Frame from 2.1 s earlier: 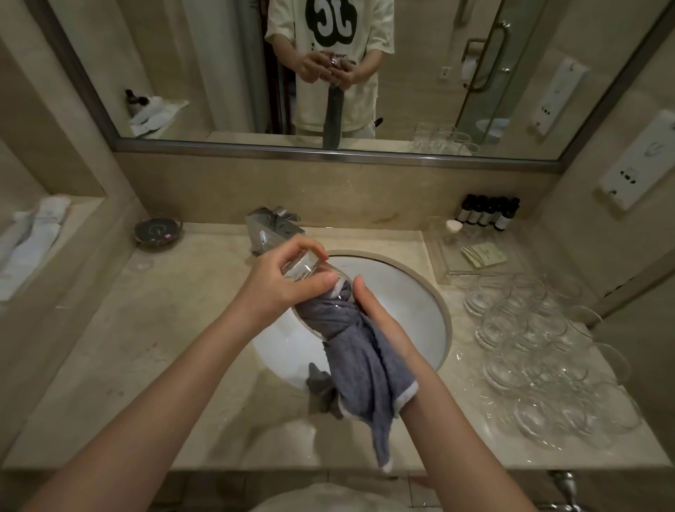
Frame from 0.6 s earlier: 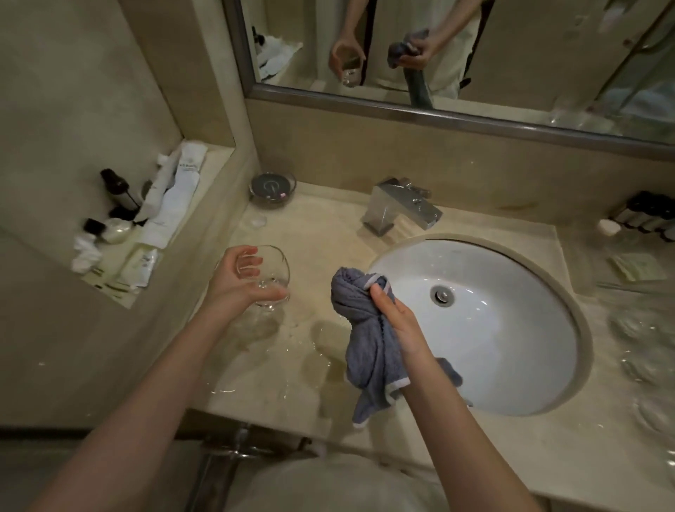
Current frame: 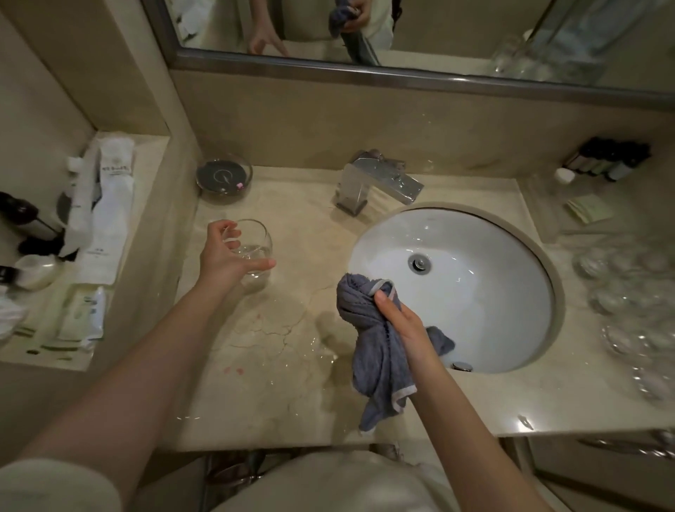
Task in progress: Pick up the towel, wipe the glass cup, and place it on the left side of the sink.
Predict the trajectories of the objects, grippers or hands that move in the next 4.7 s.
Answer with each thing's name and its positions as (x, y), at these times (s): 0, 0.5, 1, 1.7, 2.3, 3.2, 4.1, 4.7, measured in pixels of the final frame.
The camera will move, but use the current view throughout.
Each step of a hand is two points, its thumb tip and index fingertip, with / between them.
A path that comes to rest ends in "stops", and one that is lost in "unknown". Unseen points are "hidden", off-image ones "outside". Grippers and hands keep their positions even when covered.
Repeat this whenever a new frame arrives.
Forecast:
blue-gray towel: (380, 346) (376, 343) (378, 347) (385, 352) (401, 352) (619, 399) (641, 403) (648, 367)
clear glass cup: (249, 251) (255, 239) (254, 232) (245, 230) stops
clear glass cup: (616, 296) (616, 296) (616, 296) (616, 296) (616, 296) (616, 296) (612, 291) (563, 284)
left hand: (275, 261)/(234, 224) (279, 256)/(243, 217) (279, 249)/(241, 211) (269, 246)/(231, 209) (294, 236)/(266, 201) (605, 323)/(587, 300) (625, 303)/(628, 301) (578, 278)/(585, 282)
right hand: (372, 293)/(361, 293) (372, 291)/(360, 290) (377, 297)/(364, 293) (387, 301)/(373, 298) (404, 304)/(390, 301) (640, 350)/(613, 348) (650, 356)/(628, 348) outside/(649, 309)

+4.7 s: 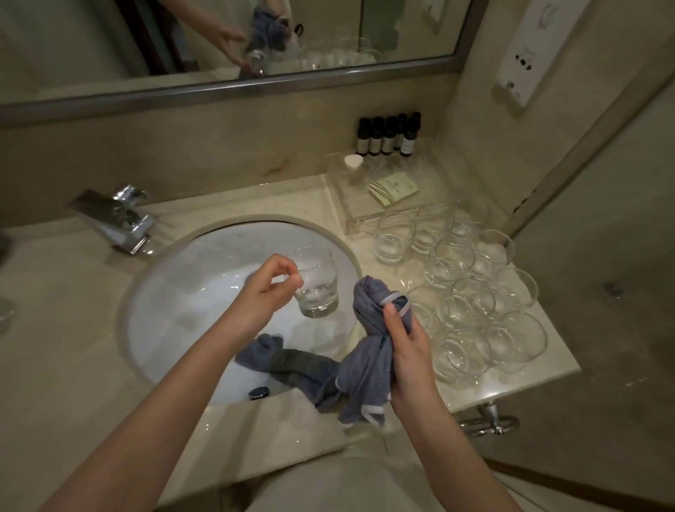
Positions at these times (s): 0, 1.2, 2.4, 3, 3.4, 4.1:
blue-gray towel: (365, 361) (324, 355) (212, 348) (228, 369) (218, 365) (237, 359)
clear glass cup: (314, 283) (288, 313) (186, 315) (189, 328) (192, 323) (196, 320)
left hand: (301, 277)/(298, 281) (280, 297)/(272, 275) (150, 292)/(163, 280) (135, 313)/(178, 304) (179, 301)/(158, 307) (160, 302)/(185, 300)
right hand: (386, 305)/(376, 294) (319, 285)/(304, 275) (190, 282)/(219, 253) (222, 288)/(215, 277) (203, 292)/(209, 284) (229, 274)/(231, 256)

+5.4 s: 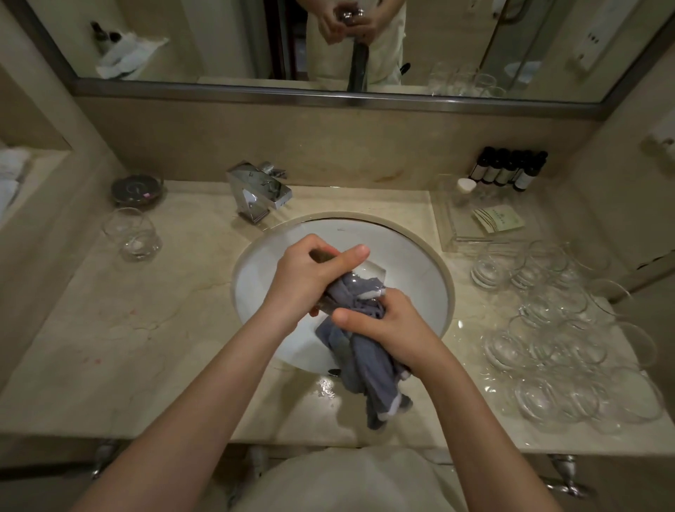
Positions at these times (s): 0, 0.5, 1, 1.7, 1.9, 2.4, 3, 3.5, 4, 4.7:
blue-gray towel: (366, 350) (359, 354) (374, 365) (375, 374) (348, 366) (272, 350) (199, 362) (154, 348) (114, 352) (141, 342)
clear glass cup: (348, 283) (351, 283) (347, 294) (333, 308) (311, 305) (238, 292) (126, 296) (87, 282) (15, 311) (68, 287)
left hand: (374, 248)/(341, 259) (357, 236)/(342, 256) (352, 261)/(343, 265) (328, 270)/(330, 275) (315, 261)/(300, 283) (244, 249)/(243, 272) (148, 271)/(163, 263) (100, 260)/(126, 247) (21, 290)/(86, 321) (91, 295)/(93, 263)
right hand: (329, 315)/(323, 302) (342, 301)/(334, 291) (351, 304)/(337, 306) (343, 308)/(329, 311) (311, 304)/(304, 310) (253, 283)/(235, 290) (191, 286)/(176, 302) (146, 276)/(133, 295) (73, 297)/(97, 314) (148, 288)/(138, 295)

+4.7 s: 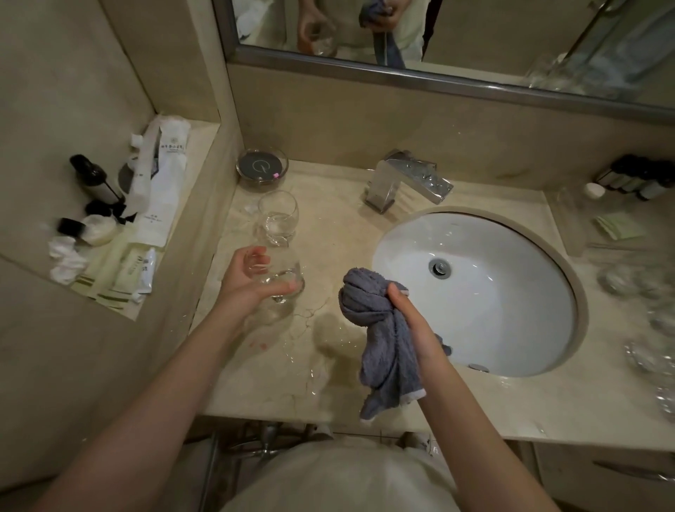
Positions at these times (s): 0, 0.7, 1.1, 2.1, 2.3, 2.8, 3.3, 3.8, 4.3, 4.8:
blue-gray towel: (384, 340) (395, 341) (396, 335) (441, 362) (503, 380) (653, 408) outside outside outside outside
clear glass cup: (277, 277) (275, 253) stops
clear glass cup: (620, 279) (620, 279) (620, 279) (620, 279) (620, 279) (620, 279) (620, 279) (622, 273) (618, 273) (611, 295)
left hand: (297, 285)/(269, 249) (298, 270)/(261, 235) (299, 268)/(261, 230) (345, 297)/(322, 284) (415, 310)/(401, 294) (589, 316)/(571, 298) (649, 286)/(613, 250) (652, 292)/(617, 252) (668, 274)/(612, 249) (658, 282)/(617, 266)
right hand: (388, 287)/(367, 292) (397, 288)/(375, 293) (399, 284)/(377, 286) (467, 314)/(440, 310) (526, 334)/(514, 337) outside/(662, 361) outside/(667, 340) outside/(674, 337) outside outside

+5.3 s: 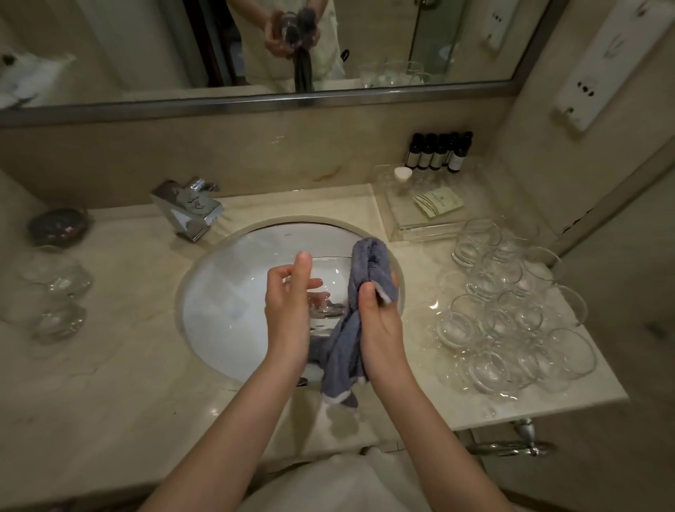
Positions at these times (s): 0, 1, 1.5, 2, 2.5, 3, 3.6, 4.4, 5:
blue-gray towel: (353, 319) (363, 341) (357, 341) (337, 345) (337, 345) (315, 381) (241, 377) (157, 371) (128, 368)
clear glass cup: (329, 296) (330, 318) (324, 323) (309, 325) (288, 321) (266, 326) (222, 320) (167, 317) (151, 308)
left hand: (308, 250)/(309, 270) (318, 289)/(340, 303) (328, 290)/(339, 306) (276, 293)/(298, 307) (265, 302)/(291, 308) (255, 319)/(261, 296) (196, 281)/(220, 290) (153, 279)/(159, 288) (128, 275)/(143, 289)
right hand: (358, 276)/(355, 259) (364, 288)/(362, 283) (360, 297)/(362, 279) (340, 306)/(342, 294) (324, 313)/(346, 290) (300, 330)/(297, 313) (220, 326)/(223, 316) (122, 363)/(152, 308) (106, 343)/(129, 313)

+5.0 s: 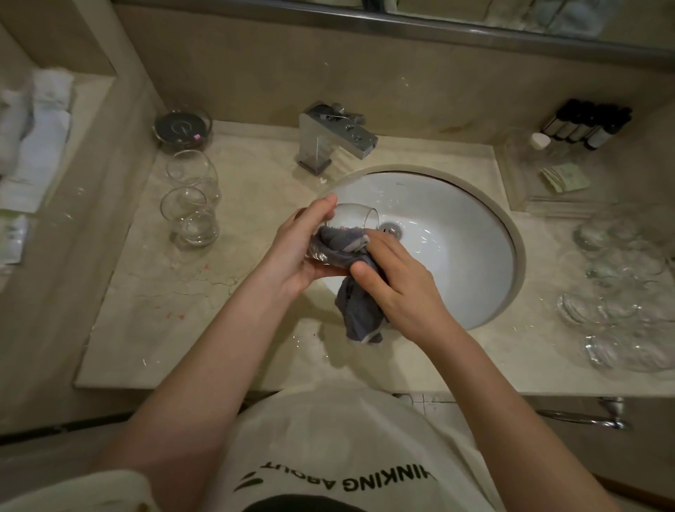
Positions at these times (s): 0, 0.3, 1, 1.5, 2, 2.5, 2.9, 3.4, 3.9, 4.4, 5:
blue-gray towel: (354, 287) (353, 304) (359, 314) (358, 316) (360, 326) (360, 325) (357, 325) (370, 337) (373, 348) (380, 349) (369, 357)
clear glass cup: (344, 234) (348, 237) (340, 247) (334, 248) (334, 256) (327, 273) (324, 267) (333, 273) (332, 284) (337, 277) (308, 308)
left hand: (338, 197)/(338, 214) (358, 205)/(344, 210) (352, 223)/(339, 216) (346, 224)/(337, 214) (330, 262)/(333, 224) (339, 255)/(338, 244) (332, 277)/(322, 242) (332, 298)/(331, 254) (348, 295)/(335, 259) (335, 312)/(340, 252) (321, 345)/(340, 291)
right hand: (352, 260)/(341, 235) (318, 267)/(332, 250) (357, 241)/(335, 246) (356, 242)/(332, 245) (351, 262)/(335, 263) (344, 277)/(329, 273) (345, 275)/(327, 263) (331, 311)/(327, 283) (337, 319)/(329, 297) (349, 292)/(341, 287) (321, 323)/(314, 313)

